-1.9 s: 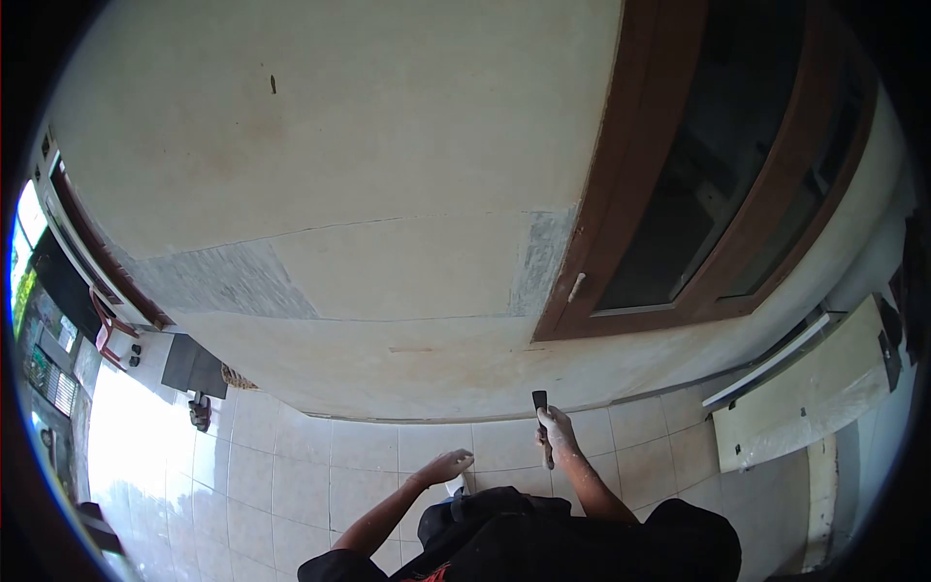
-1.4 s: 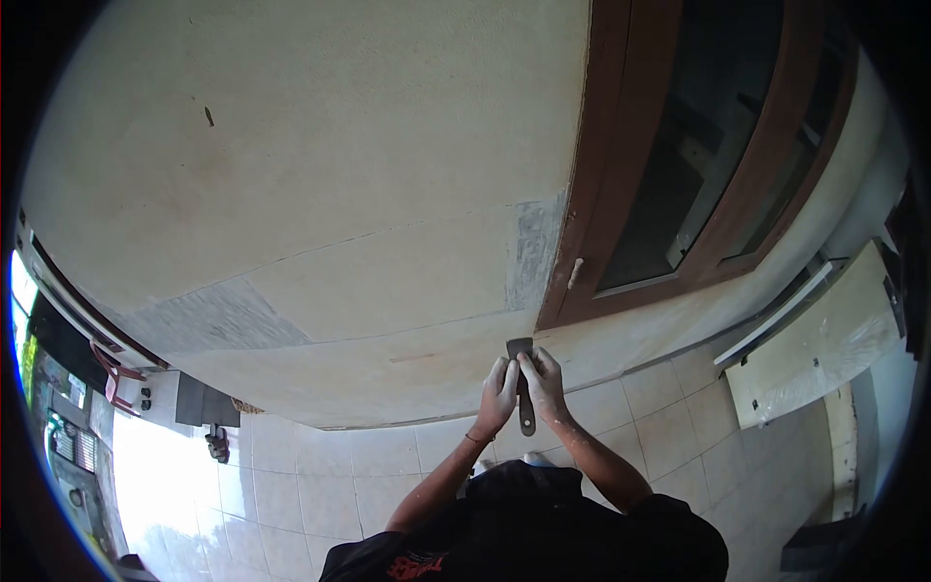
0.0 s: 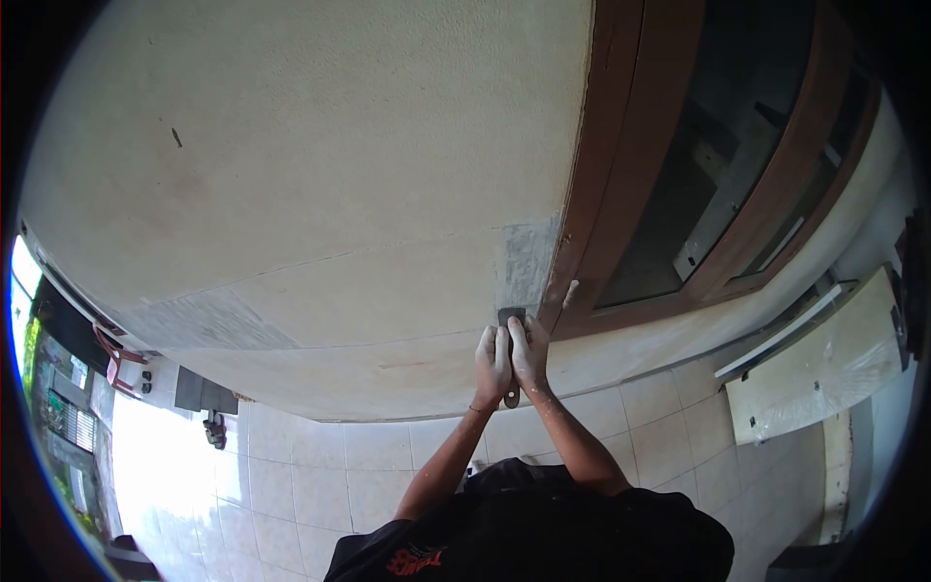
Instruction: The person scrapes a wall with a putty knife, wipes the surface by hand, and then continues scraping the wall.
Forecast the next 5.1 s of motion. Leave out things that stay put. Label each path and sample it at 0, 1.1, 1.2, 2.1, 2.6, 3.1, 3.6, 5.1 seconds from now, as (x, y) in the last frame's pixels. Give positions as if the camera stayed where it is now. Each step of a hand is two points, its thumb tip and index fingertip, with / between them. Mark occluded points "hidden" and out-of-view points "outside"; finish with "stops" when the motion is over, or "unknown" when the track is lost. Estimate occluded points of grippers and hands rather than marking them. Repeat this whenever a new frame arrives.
metal putty knife: (511, 356) (507, 356) (509, 344) (508, 337) (506, 358) (515, 348) (510, 340) (511, 320)
left hand: (503, 331)/(506, 346) (501, 324)/(501, 339) (500, 316)/(501, 332) (499, 307)/(500, 325) (497, 331)/(501, 344) (501, 324)/(507, 338) (496, 317)/(503, 331) (498, 285)/(501, 305)
right hand: (514, 320)/(515, 336) (513, 313)/(512, 331) (513, 304)/(513, 325) (514, 295)/(512, 313) (508, 312)/(507, 329) (511, 309)/(515, 329) (506, 301)/(511, 323) (512, 270)/(514, 297)

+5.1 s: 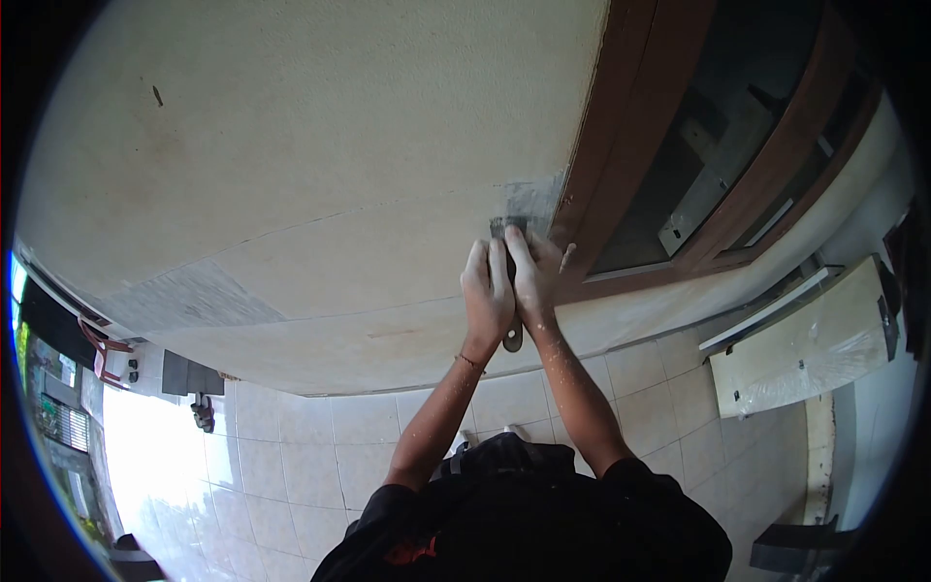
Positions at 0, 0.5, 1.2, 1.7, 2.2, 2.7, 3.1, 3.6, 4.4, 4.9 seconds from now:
metal putty knife: (511, 282) (517, 286) (517, 264) (516, 267) (514, 279) (518, 285) (511, 268) (511, 277) (514, 273) (510, 284)
left hand: (498, 246)/(500, 266) (502, 241)/(505, 264) (501, 225)/(507, 247) (502, 220)/(508, 244) (501, 233)/(505, 253) (504, 240)/(510, 260) (498, 226)/(502, 249) (498, 235)/(502, 257) (503, 233)/(503, 254) (495, 244)/(497, 267)
right hand: (511, 231)/(513, 258) (518, 230)/(516, 257) (518, 198)/(512, 228) (519, 205)/(514, 232) (514, 215)/(511, 241) (517, 223)/(517, 252) (516, 209)/(512, 238) (513, 220)/(510, 248) (516, 217)/(515, 245) (511, 228)/(513, 257)

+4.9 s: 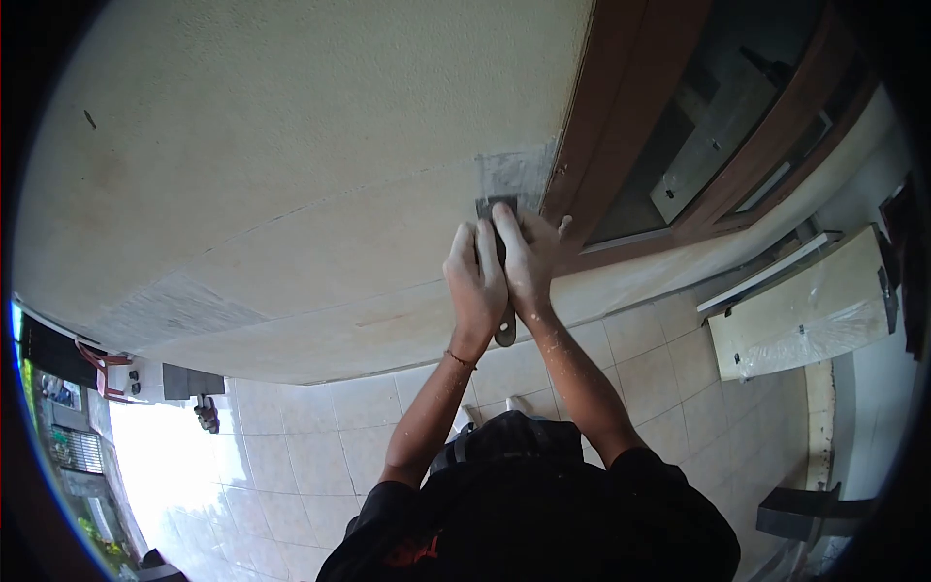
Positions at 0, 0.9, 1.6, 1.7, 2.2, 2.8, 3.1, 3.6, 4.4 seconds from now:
metal putty knife: (502, 269) (555, 383) (587, 411) (591, 414) (586, 400) (545, 388) (548, 374) (401, 380) (368, 391)
left hand: (481, 225)/(485, 250) (500, 314)/(478, 313) (533, 255)/(507, 227) (550, 208)/(507, 172) (501, 363)/(495, 349) (530, 253)/(533, 227) (520, 364)/(528, 364) (410, 384)/(421, 396) (375, 389)/(383, 400)
right hand: (499, 206)/(504, 238) (546, 365)/(546, 374) (582, 397)/(578, 405) (587, 399)/(582, 405) (583, 381)/(580, 392) (541, 371)/(545, 379) (546, 352)/(547, 354) (471, 226)/(506, 172) (501, 178)/(574, 120)

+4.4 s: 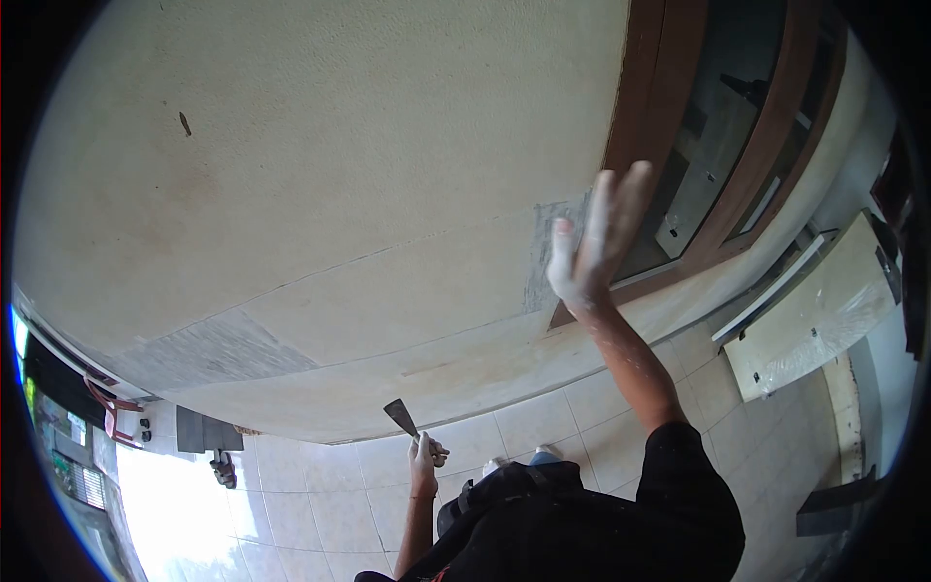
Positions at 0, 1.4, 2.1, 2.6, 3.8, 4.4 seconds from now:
metal putty knife: (416, 435) (428, 461) (533, 369) (531, 353) stops
left hand: (424, 433)/(432, 443) (435, 464)/(435, 458) (529, 352)/(529, 365) (525, 332)/(525, 347) (525, 327)/(527, 339) (525, 326)/(526, 338)
right hand: (566, 216)/(617, 170) (502, 403)/(496, 399) (535, 338)/(534, 351) (536, 320)/(538, 338) stops

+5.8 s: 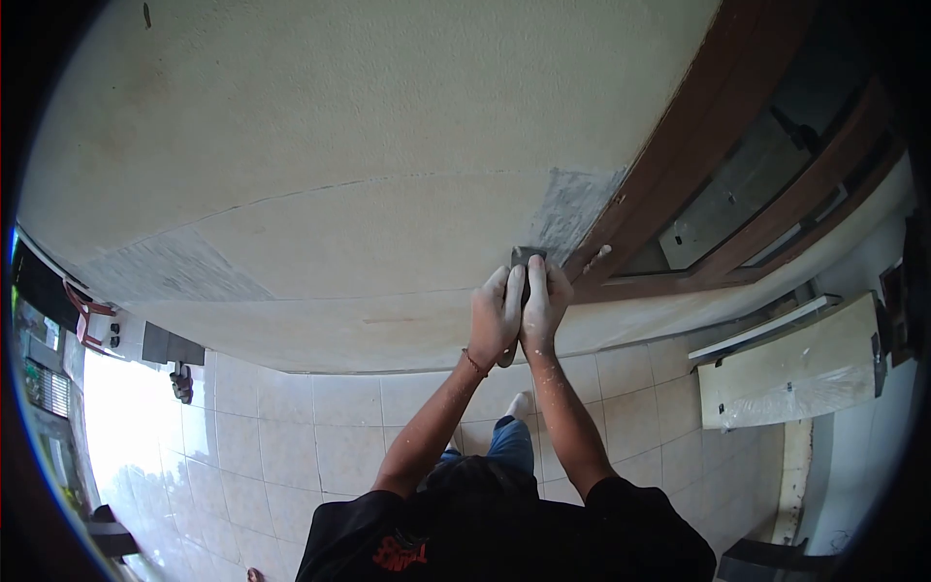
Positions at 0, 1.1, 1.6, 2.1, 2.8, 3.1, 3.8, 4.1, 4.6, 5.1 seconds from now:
metal putty knife: (521, 304) (487, 374) (519, 402) (515, 409) (494, 375) (527, 338) (531, 303) (526, 303) (510, 302) (509, 304)
left hand: (516, 278)/(513, 295) (492, 348)/(491, 361) (497, 269)/(480, 234) (477, 372)/(469, 348) (468, 387)/(450, 360) (531, 342)/(496, 315) (549, 303)/(499, 295) (549, 302)/(496, 295) (532, 297)/(476, 296) (540, 300)/(484, 297)
right hand: (536, 260)/(532, 289) (498, 343)/(496, 358) (514, 384)/(512, 390) (519, 393)/(516, 388) (491, 359)/(479, 352) (522, 319)/(507, 317) (539, 348)/(516, 310) unknown

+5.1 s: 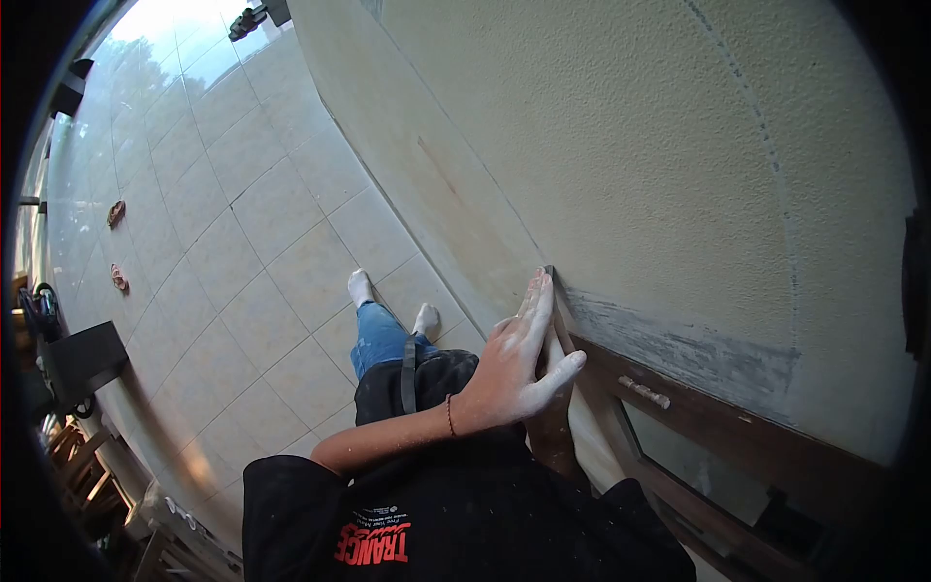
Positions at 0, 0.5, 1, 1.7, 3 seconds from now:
metal putty knife: (553, 322) (571, 349) (553, 331) (554, 339) (462, 236)
left hand: (578, 361)/(545, 282) (588, 389)/(560, 307) (576, 371)/(545, 290) (572, 380)/(549, 296) (471, 224)/(457, 178)

